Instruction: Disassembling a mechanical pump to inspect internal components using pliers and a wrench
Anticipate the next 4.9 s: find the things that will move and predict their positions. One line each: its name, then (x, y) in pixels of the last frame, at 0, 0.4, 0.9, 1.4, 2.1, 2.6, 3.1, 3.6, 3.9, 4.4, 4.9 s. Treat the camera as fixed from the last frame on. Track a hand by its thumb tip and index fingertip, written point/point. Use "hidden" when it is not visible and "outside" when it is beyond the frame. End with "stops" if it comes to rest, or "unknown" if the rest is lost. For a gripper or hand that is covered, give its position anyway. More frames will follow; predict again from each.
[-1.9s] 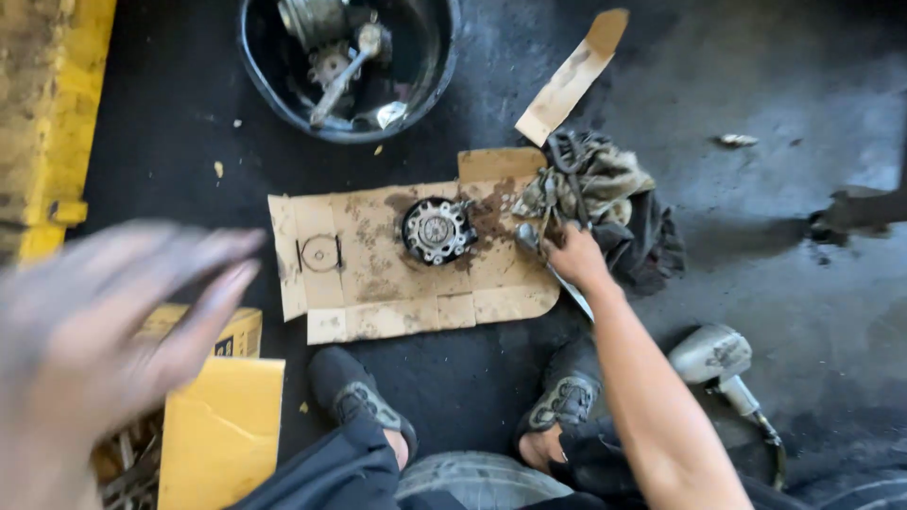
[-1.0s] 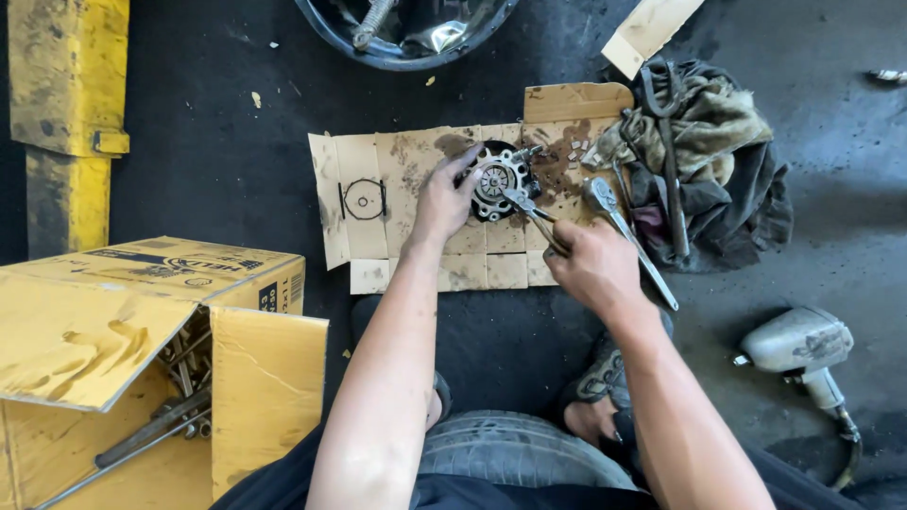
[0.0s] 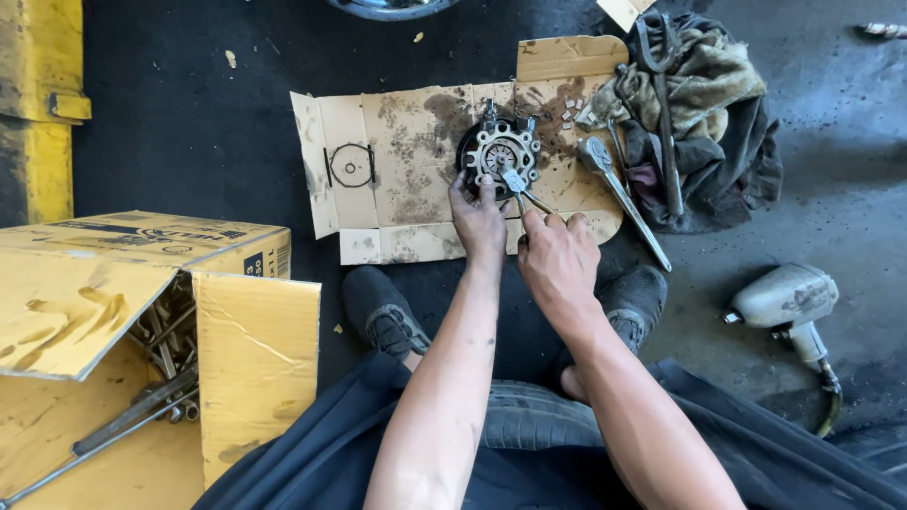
left hand: (489, 175)/(464, 172) (482, 153)/(476, 126) (490, 153)/(492, 132) (486, 152)/(488, 130) (479, 158)/(469, 145) stops
right hand: (525, 247)/(533, 234) (527, 245)/(534, 233) (537, 236)/(532, 231) (536, 235)/(536, 223) (544, 193)/(554, 224) (540, 178)/(549, 203) (540, 176)/(548, 197) (502, 203)/(512, 211) (556, 204)/(543, 224) (549, 189)/(556, 222) (550, 186)/(569, 214)

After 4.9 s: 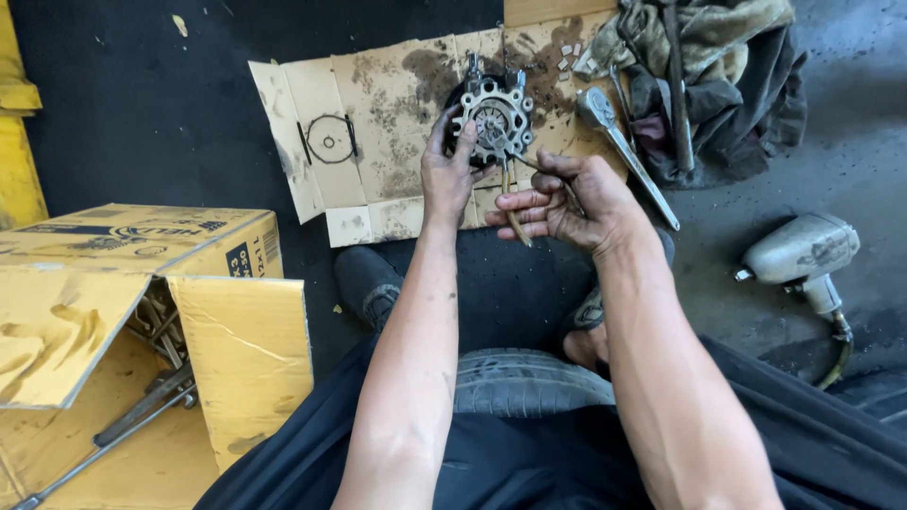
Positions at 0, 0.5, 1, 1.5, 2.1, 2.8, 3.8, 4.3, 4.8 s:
metal pump with black pulley: (489, 119) (498, 112) (510, 117) (507, 115) (503, 120) (508, 124) (501, 127) (533, 80) (599, 37)
yellow-handled pliers: (514, 166) (561, 159) (571, 160) (572, 162) (580, 166) (558, 179) (644, 38) (644, 38) hidden
left hand: (473, 122)/(456, 105) (493, 125)/(490, 122) (500, 129)/(495, 126) (502, 128)/(490, 127) (497, 134)/(490, 128) (500, 134)/(493, 129) (483, 110)/(483, 116) (502, 47)/(509, 75) (523, 65)/(537, 68)
right hand: (547, 150)/(568, 184) (555, 155)/(580, 182) (549, 159)/(572, 187) (541, 167)/(564, 192) (546, 166)/(566, 180) (532, 170)/(552, 188) (533, 127)/(540, 129) (564, 65)/(568, 51) (659, 83)/outside

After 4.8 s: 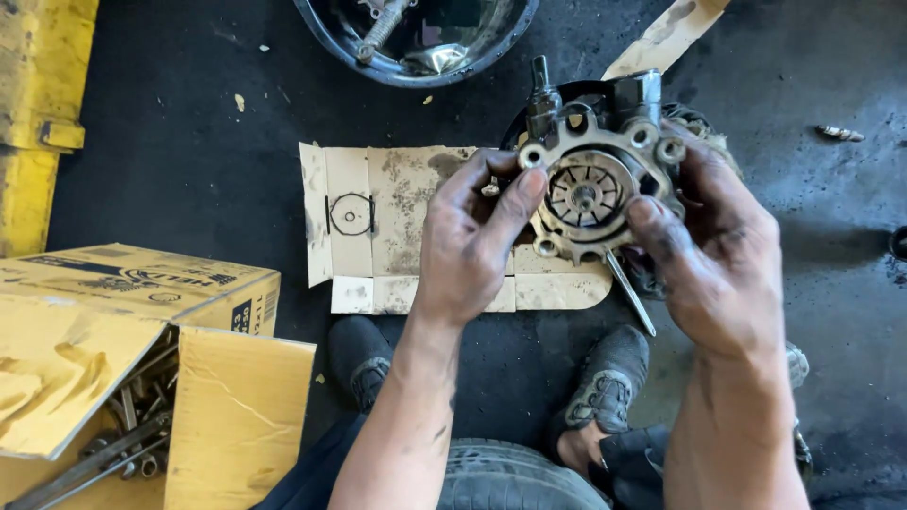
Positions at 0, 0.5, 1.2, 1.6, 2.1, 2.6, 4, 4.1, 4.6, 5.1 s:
metal pump with black pulley: (590, 173) (600, 188) (577, 187) (574, 186) (566, 199) (573, 200) (583, 202) (583, 202) (586, 204) (578, 206)
left hand: (536, 186)/(542, 187) (534, 233)/(532, 205) (512, 238)/(508, 203) (509, 236)/(504, 208) (496, 233)/(501, 221) (502, 227)/(507, 228) (510, 279)/(496, 228) (510, 280)/(494, 231) (563, 323)/(516, 219) (543, 283)/(520, 210)
right hand: (633, 209)/(649, 127) (659, 257)/(688, 128) (601, 296)/(663, 138) (600, 288)/(655, 127) (603, 260)/(638, 121) (612, 260)/(639, 140) (619, 315)/(658, 172) (619, 317)/(656, 173) (606, 316)/(648, 173) (590, 306)/(639, 167)

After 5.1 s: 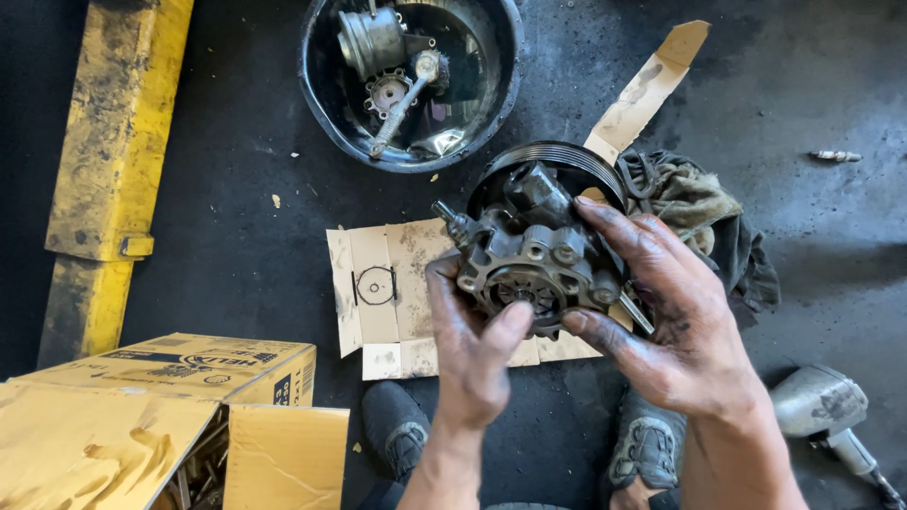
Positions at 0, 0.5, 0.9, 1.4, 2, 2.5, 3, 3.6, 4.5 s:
metal pump with black pulley: (539, 245) (531, 262) (531, 263) (537, 264) (559, 268) (552, 282) (549, 287) (544, 285) (495, 273)
left hand: (518, 313)/(494, 255) (493, 316)/(486, 265) (458, 278)/(492, 266) (464, 285)/(490, 288) (496, 287)/(460, 218) (478, 349)/(482, 212) (476, 388)/(467, 217) (497, 378)/(469, 209) (487, 324)/(467, 230)
right hand: (565, 329)/(580, 208) (696, 186)/(640, 176) (603, 255)/(577, 190) (567, 299)/(583, 185) (601, 322)/(617, 180) (603, 377)/(622, 186) (601, 407)/(624, 189) (585, 388)/(611, 194) (511, 323)/(508, 232)

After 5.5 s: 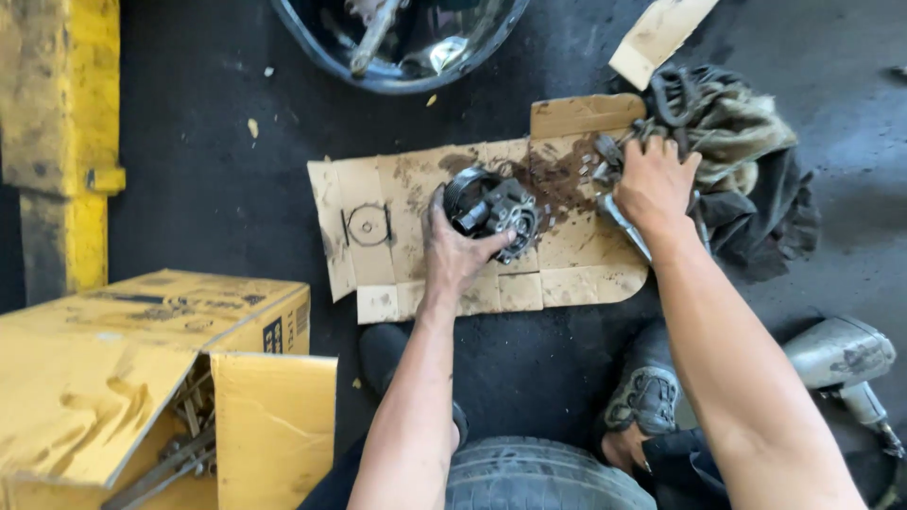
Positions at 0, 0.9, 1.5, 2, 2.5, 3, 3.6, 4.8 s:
metal pump with black pulley: (490, 211) (494, 219) (499, 247) (502, 250) (499, 250) (490, 247) (500, 248) (504, 252)
yellow-handled pliers: (615, 163) (580, 230) (561, 244) (599, 283) (596, 242) (526, 198) (565, 199) (556, 270)
left hand: (515, 235)/(444, 188) (518, 210)/(445, 223) (522, 227)/(443, 240) (512, 231)/(454, 257) (509, 233)/(453, 260) (495, 239)/(446, 256) (504, 237)/(457, 258) (520, 244)/(461, 264)
right hand: (622, 181)/(634, 158) (586, 254)/(595, 244) (542, 248)/(547, 249) (591, 293)/(587, 281) (574, 260)/(582, 253) (524, 207)/(523, 222) (561, 218)/(567, 222) (593, 308)/(571, 282)

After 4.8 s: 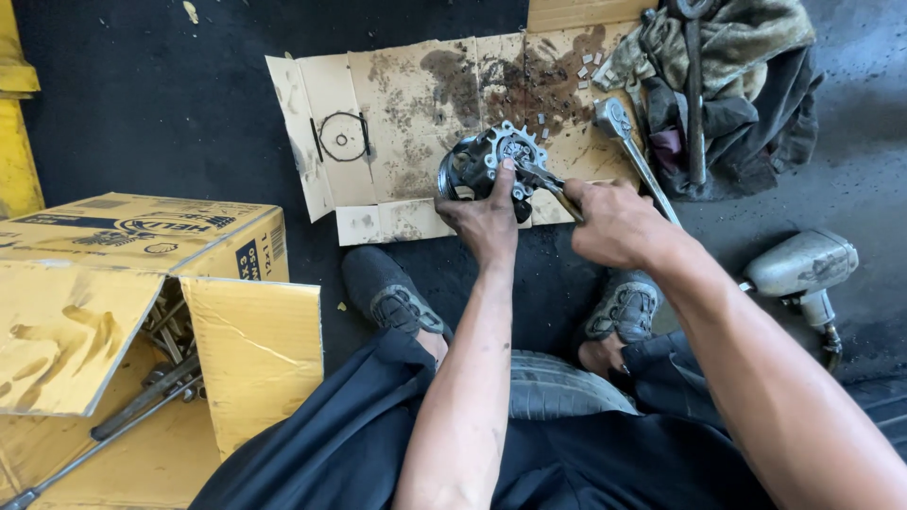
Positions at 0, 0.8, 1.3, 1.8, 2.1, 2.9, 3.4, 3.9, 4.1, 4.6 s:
yellow-handled pliers: (554, 188) (566, 196) (566, 174) (542, 169) (540, 165) (536, 162) (526, 157) (535, 158) (524, 157) (527, 155)
left hand: (513, 159)/(445, 184) (508, 162)/(446, 190) (510, 168)/(447, 196) (521, 167)/(451, 198) (521, 168)/(453, 203) (519, 166)/(458, 204) (509, 172)/(460, 213) stops
right hand: (589, 231)/(565, 204) (582, 217)/(595, 234) (578, 200)/(580, 181) (565, 178)/(566, 181) (562, 180)/(567, 178) (555, 168)/(574, 174) (544, 176)/(556, 174) (563, 168)/(579, 171) (548, 159)/(566, 164) (571, 165)/(575, 168)

